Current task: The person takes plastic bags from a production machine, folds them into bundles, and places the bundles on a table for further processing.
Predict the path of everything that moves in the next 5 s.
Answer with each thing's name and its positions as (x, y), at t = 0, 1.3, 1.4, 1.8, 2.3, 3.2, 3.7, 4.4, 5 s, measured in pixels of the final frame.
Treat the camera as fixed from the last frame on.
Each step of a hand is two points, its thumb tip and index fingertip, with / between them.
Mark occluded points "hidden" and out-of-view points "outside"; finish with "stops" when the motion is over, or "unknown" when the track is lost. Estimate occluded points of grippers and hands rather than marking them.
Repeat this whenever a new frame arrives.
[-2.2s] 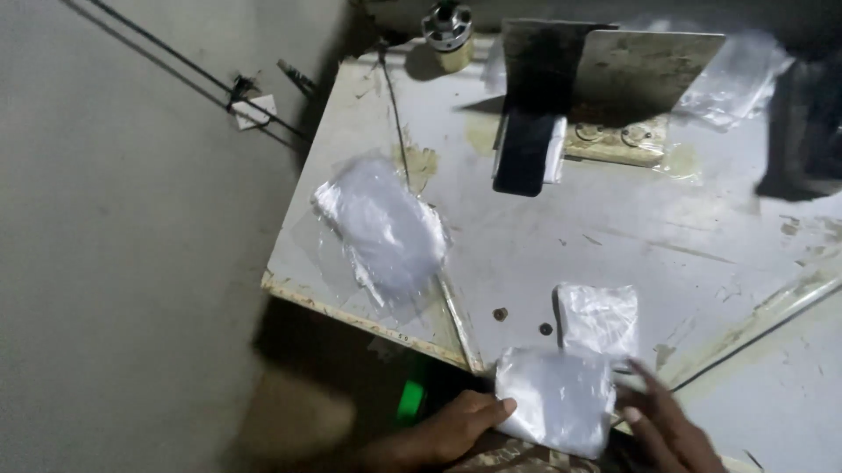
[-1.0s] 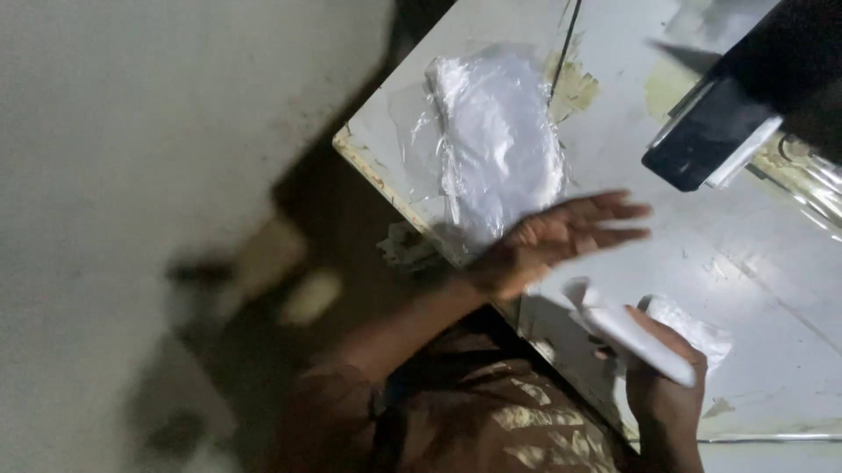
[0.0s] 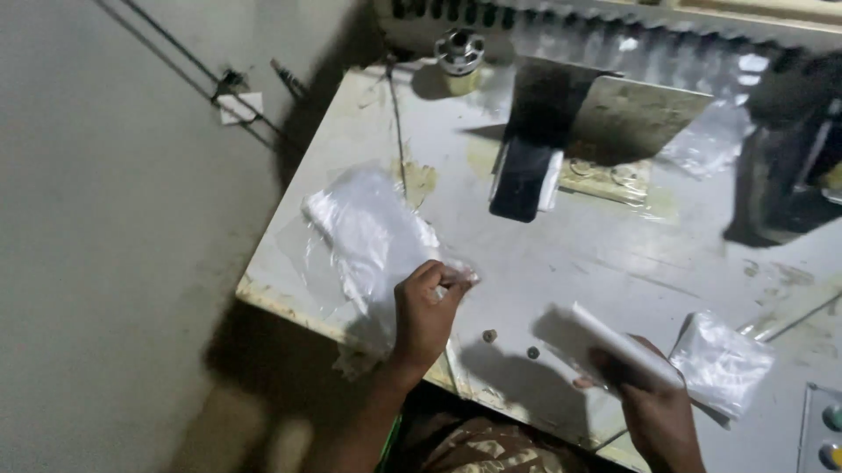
folded plastic bag bundle: (616, 349) (554, 320) (577, 333) (578, 336) (568, 326) (553, 393) (592, 334) (587, 269) (619, 316)
single clear plastic bag: (441, 282) (590, 347) hidden hidden hidden hidden hidden hidden hidden
left hand: (479, 282)/(471, 291) (610, 396)/(626, 368) (579, 353)/(581, 305) (570, 341)/(563, 289) (554, 332)/(556, 292) (551, 371)/(555, 357) (587, 312)/(600, 304) (554, 274)/(573, 258) (624, 347)/(629, 349)
right hand: (598, 359)/(587, 339) (592, 340)/(572, 329) (580, 336)/(567, 323) (624, 319)/(619, 300) (585, 340)/(609, 299) (566, 380)/(565, 373) (635, 308)/(634, 290) outside (621, 350)/(635, 345)

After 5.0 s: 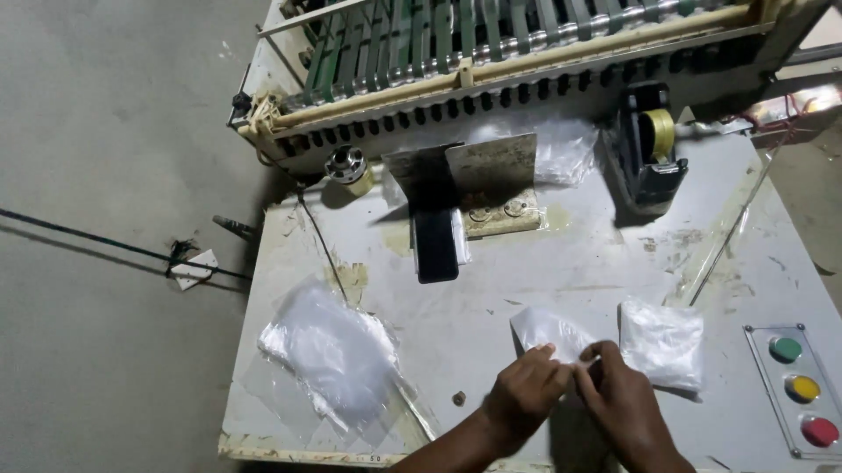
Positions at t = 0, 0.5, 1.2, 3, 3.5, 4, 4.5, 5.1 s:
folded plastic bag bundle: (660, 344) (660, 344) (626, 312) hidden hidden hidden hidden hidden
folded plastic bag bundle: (553, 339) (607, 395) (624, 357) hidden hidden hidden hidden hidden
left hand: (561, 369)/(564, 369) (586, 368)/(600, 376) (610, 339)/(605, 331) unknown
right hand: (573, 368)/(584, 358) (620, 408)/(628, 391) (655, 371)/(637, 364) unknown

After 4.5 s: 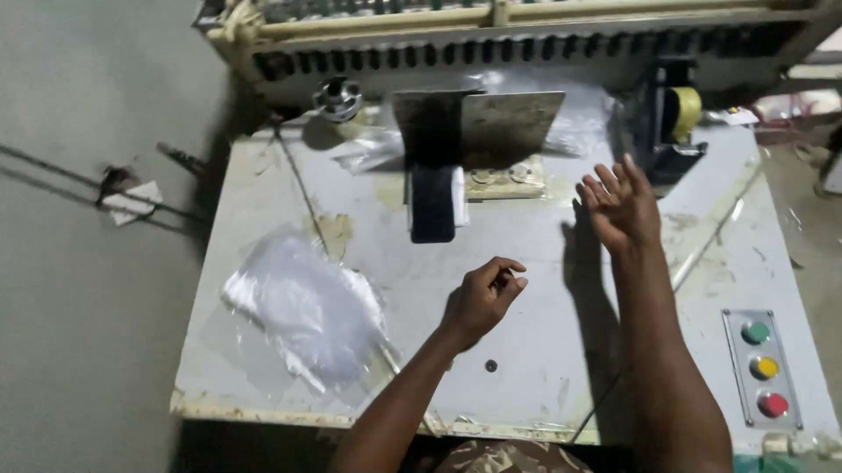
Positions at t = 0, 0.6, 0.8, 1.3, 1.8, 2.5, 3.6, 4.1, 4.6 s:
stack of clear plastic bags: (579, 121) (579, 121) (579, 121) (579, 121) (554, 96) (623, 223) (531, 416) (525, 353) (556, 287)
left hand: (521, 280)/(521, 274) (527, 283)/(528, 282) (528, 284)/(528, 283) (527, 284)/(528, 283) (527, 288)/(527, 285) (648, 234)/(647, 255) (528, 418)/(523, 431) (486, 358)/(496, 366) (464, 365)/(467, 364)
right hand: (627, 158)/(612, 167) (619, 84)/(580, 93) (621, 97)/(584, 108) (629, 108)/(592, 133) (579, 73)/(565, 94) (608, 296)/(631, 281) unknown

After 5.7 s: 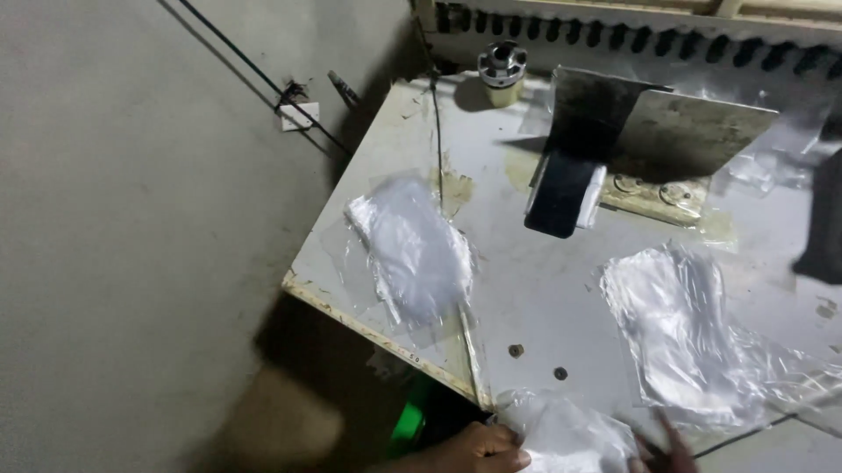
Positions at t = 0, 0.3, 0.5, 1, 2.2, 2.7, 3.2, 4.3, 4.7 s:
folded plastic bag bundle: (566, 434) (529, 443) (559, 436) (601, 361) (525, 411) (612, 357) (551, 341) (550, 364) (542, 415)
left hand: (526, 455)/(497, 464) (476, 413)/(499, 436) (527, 422)/(509, 430) (543, 345)/(554, 301) (549, 385)/(557, 375) (557, 362)/(584, 346) (600, 437)/(631, 432) (542, 372)/(540, 323) (543, 386)/(549, 366)

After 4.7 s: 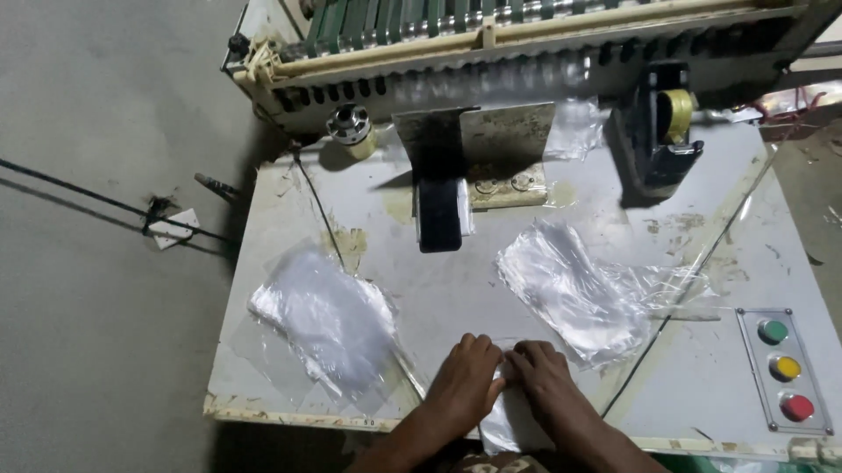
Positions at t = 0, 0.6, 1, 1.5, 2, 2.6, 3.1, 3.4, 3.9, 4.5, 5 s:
stack of clear plastic bags: (572, 289) (572, 289) (572, 289) (572, 289) (572, 289) (562, 277) (595, 248) outside outside (547, 345) (499, 388)
folded plastic bag bundle: (513, 410) (521, 411) (490, 308) (498, 329) (537, 338) (540, 370) stops
left hand: (502, 383)/(499, 363) (507, 377)/(508, 374) (453, 324)/(484, 299) (483, 357)/(491, 335) (533, 367)/(553, 360) (533, 281)/(511, 269) (569, 306)/(553, 277) (487, 470)/(506, 467) (467, 458)/(480, 461) (521, 343)/(507, 309) (351, 326)/(336, 309)
right hand: (520, 387)/(502, 356) (521, 375)/(523, 386) (692, 132)/(713, 105) (680, 144)/(672, 166) (556, 377)/(563, 381) (557, 280)/(601, 257) (607, 289)/(602, 271) outside (540, 472)/(508, 456) (568, 369)/(571, 344) (512, 385)/(497, 371)

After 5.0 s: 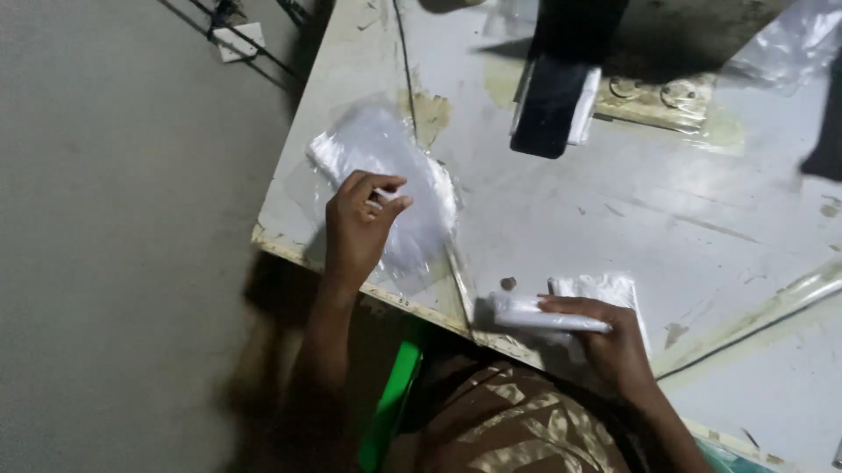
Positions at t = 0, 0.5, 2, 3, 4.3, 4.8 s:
stack of clear plastic bags: (550, 317) (575, 234) (609, 262) (583, 258) (567, 357) (568, 359)
single clear plastic bag: (392, 204) (419, 237) (638, 293) hidden hidden hidden
left hand: (418, 205)/(407, 182) (424, 210)/(436, 211) (636, 307)/(645, 299) (568, 280)/(614, 232) (572, 327)/(575, 314) (575, 322)/(570, 318)
right hand: (568, 320)/(557, 302) (581, 258)/(596, 225) (657, 292)/(634, 289) (557, 285)/(593, 234) (589, 332)/(582, 321) (589, 334)/(590, 328)

